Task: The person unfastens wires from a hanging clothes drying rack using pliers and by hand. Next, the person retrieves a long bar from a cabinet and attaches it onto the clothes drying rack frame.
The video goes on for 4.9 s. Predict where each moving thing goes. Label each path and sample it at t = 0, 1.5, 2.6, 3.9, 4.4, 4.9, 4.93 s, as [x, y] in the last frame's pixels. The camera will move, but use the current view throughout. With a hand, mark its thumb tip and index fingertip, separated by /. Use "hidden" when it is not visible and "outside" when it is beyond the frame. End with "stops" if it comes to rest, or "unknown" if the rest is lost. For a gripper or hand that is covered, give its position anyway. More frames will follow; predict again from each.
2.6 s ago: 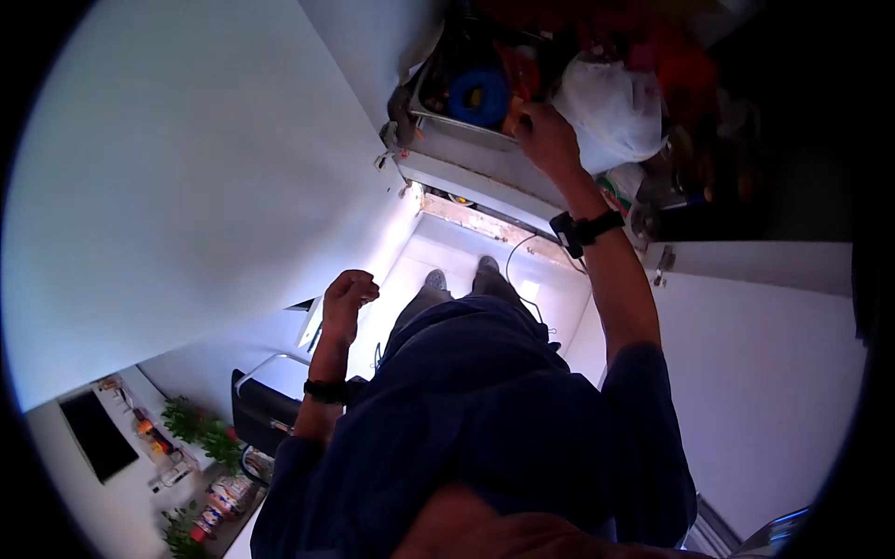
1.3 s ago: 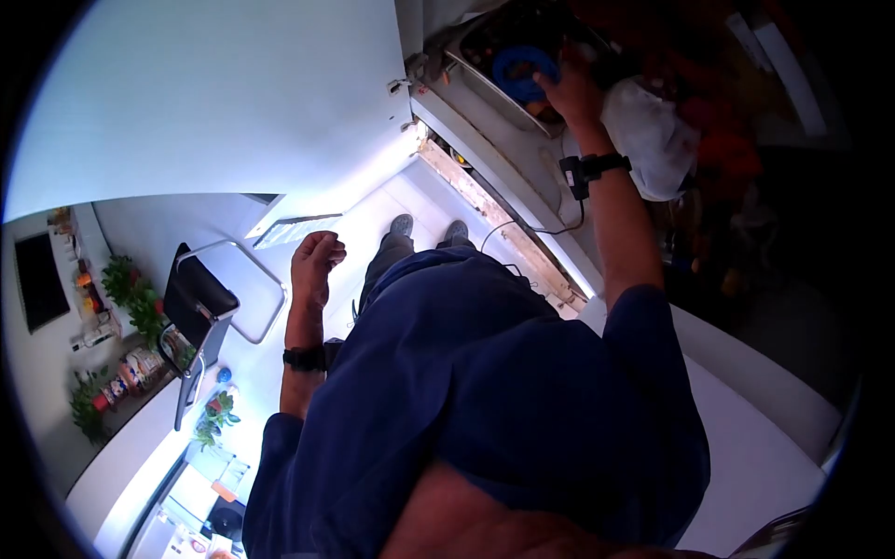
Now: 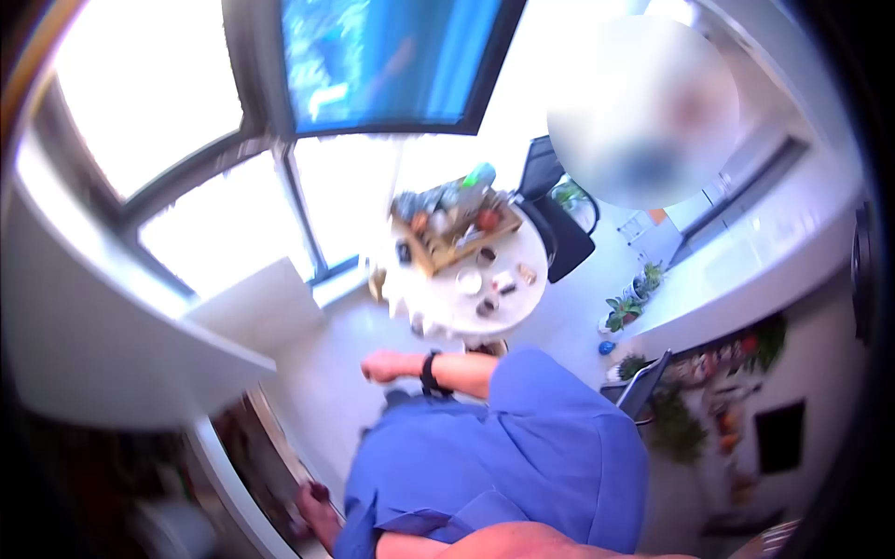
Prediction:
white cabinet door with black handle: [259, 310] [259, 310] [259, 310] [264, 302] [264, 329] [273, 349] [273, 349]
left hand: [302, 478]/[304, 481] [288, 407]/[289, 408] [285, 439]/[287, 439] [280, 296]/[281, 311] [290, 340]/[280, 349] [299, 354]/[285, 332] [298, 354]/[285, 330]
right hand: [374, 375]/[370, 378] [426, 373]/[440, 382] [393, 366]/[402, 368] [325, 304]/[315, 308] [342, 272]/[339, 270] [358, 278]/[350, 271] [359, 278]/[351, 271]

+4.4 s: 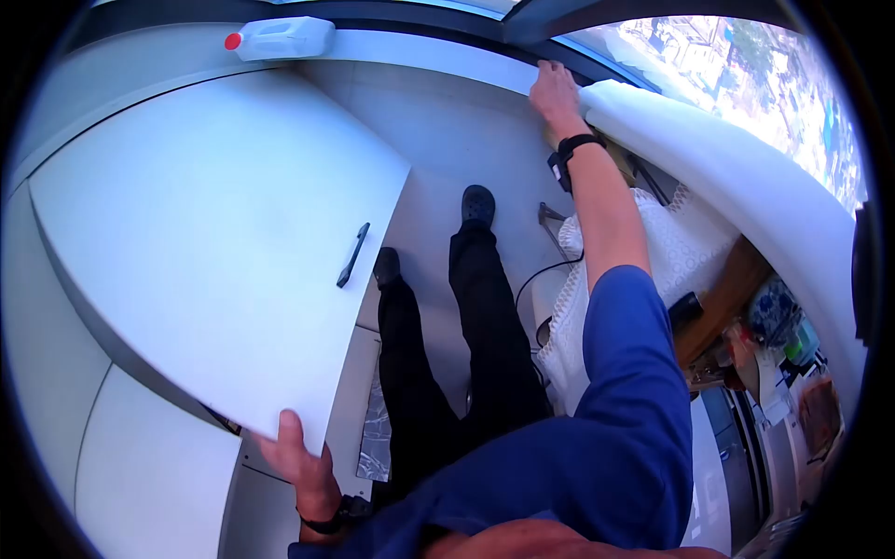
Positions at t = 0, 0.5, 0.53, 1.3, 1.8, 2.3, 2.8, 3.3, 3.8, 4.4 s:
long black bar: hidden [540, 58] [540, 58] [495, 53] [483, 47] [503, 66] [360, 123] [204, 376] [262, 548] outside
white cabinet door with black handle: [231, 238] [256, 229] [256, 228] [236, 233] [229, 237] [224, 250] [212, 360] [219, 447] [252, 444] [252, 444]
left hand: [290, 414]/[258, 387] [302, 427]/[278, 416] [300, 427]/[281, 419] [290, 431]/[276, 402] [281, 421]/[268, 394] [280, 424]/[268, 393] [259, 460]/[227, 392] [272, 509]/[275, 448] outside outside
right hand: [542, 81]/[539, 65] [554, 97]/[552, 71] [555, 99]/[553, 73] [559, 86]/[561, 73] [560, 72]/[560, 74] [585, 87]/[584, 86] [575, 136]/[577, 127] [561, 405]/[557, 396] outside [478, 552]/[484, 554]

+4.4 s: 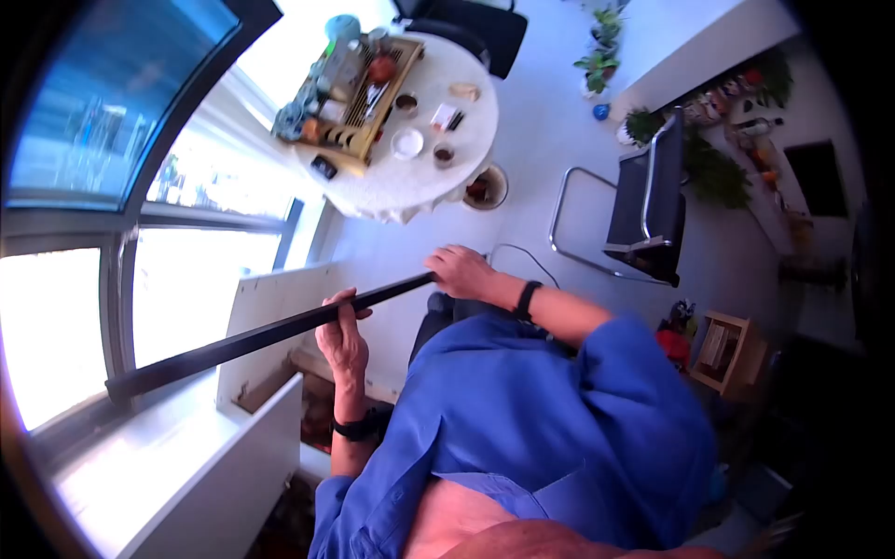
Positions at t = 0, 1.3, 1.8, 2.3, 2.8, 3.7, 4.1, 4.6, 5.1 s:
long black bar: [308, 321] [607, 40] outside outside [676, 54] [691, 63] [665, 13] outside outside
black chair with chrome frame: [643, 210] [670, 199] [656, 189] [669, 177] [643, 197] [643, 198] [643, 198] [643, 198] hidden
left hand: [344, 301]/[352, 291] outside outside outside [679, 32]/[680, 38] [693, 36]/[692, 42] [671, 6]/[671, 11] outside outside
right hand: [439, 274]/[438, 268] [713, 205]/[713, 216] [683, 147]/[684, 155] [693, 101]/[691, 107] [687, 207]/[682, 225] [629, 210]/[621, 218] [647, 109]/[642, 116] [652, 20]/[660, 23] outside

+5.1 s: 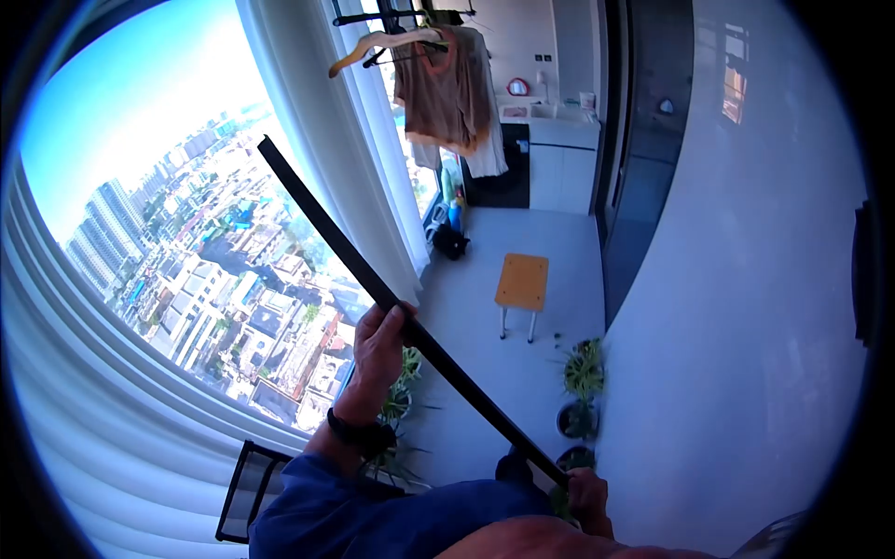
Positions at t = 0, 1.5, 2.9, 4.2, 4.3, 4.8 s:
long black bar: [413, 330] outside outside outside outside outside
left hand: [396, 309]/[411, 311] [342, 203]/[347, 207] [346, 262]/[350, 265] [356, 271]/[359, 272] [357, 269]/[359, 270] [351, 286]/[356, 289]
right hand: [572, 478]/[572, 477] [460, 13]/[456, 22] outside outside stops

